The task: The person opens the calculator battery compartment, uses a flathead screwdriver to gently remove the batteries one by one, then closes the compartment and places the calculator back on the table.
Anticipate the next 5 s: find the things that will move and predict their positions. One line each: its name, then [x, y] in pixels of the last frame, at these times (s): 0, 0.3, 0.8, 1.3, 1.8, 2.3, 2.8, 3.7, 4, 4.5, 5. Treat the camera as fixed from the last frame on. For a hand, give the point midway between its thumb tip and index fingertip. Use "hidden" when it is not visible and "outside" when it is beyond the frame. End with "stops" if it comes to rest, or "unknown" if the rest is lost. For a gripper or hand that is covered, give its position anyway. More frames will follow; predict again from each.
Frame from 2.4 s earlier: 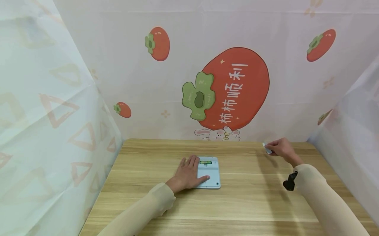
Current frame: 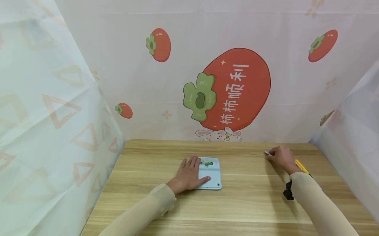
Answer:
right hand: [266, 157] [265, 157] [265, 157] [271, 146] [282, 146] [292, 150] [297, 157] [294, 158] stops

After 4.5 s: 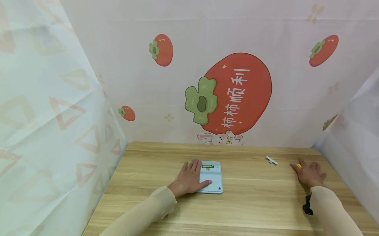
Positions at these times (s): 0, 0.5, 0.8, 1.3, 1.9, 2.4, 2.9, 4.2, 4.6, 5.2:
yellow-handled screwdriver: [300, 167] [300, 167] [300, 166] [302, 165] [304, 165] [303, 161] [303, 157] [289, 164] [281, 162] [270, 160]
right hand: [296, 160] [295, 161] [296, 161] [299, 163] [301, 163] [302, 162] [299, 157] [297, 149] [289, 148] [278, 145]

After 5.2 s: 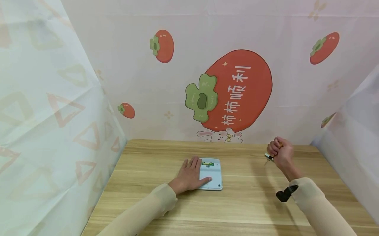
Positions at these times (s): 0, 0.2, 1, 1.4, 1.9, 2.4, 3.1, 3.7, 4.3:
yellow-handled screwdriver: [271, 157] [267, 157] [256, 156] [249, 155] [241, 155] [232, 155] [224, 154] [220, 155] [217, 156]
right hand: [278, 142] [274, 142] [263, 140] [256, 140] [247, 140] [238, 140] [228, 140] [223, 142] [220, 143]

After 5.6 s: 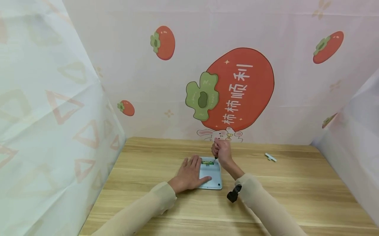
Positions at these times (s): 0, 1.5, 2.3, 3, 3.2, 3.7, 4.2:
right hand: [216, 145] [231, 145] [216, 144] [225, 144] [231, 145] [228, 145] [220, 145]

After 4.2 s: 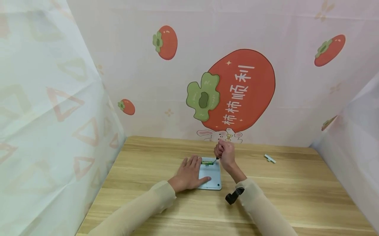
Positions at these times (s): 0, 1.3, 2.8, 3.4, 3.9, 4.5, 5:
yellow-handled screwdriver: [217, 157] [232, 159] [269, 169] hidden hidden hidden hidden
right hand: [220, 146] [228, 140] [259, 144] [274, 146] [283, 150] [292, 158] [298, 161]

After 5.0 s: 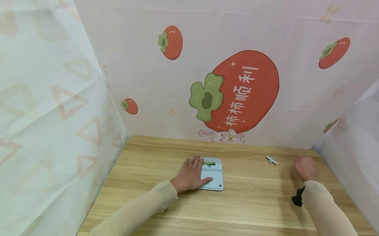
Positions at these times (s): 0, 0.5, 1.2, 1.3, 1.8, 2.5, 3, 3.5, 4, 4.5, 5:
right hand: [300, 163] [301, 165] [300, 167] [300, 167] [301, 167] [298, 169] [298, 167] [299, 166] [298, 165] [294, 161] [288, 158]

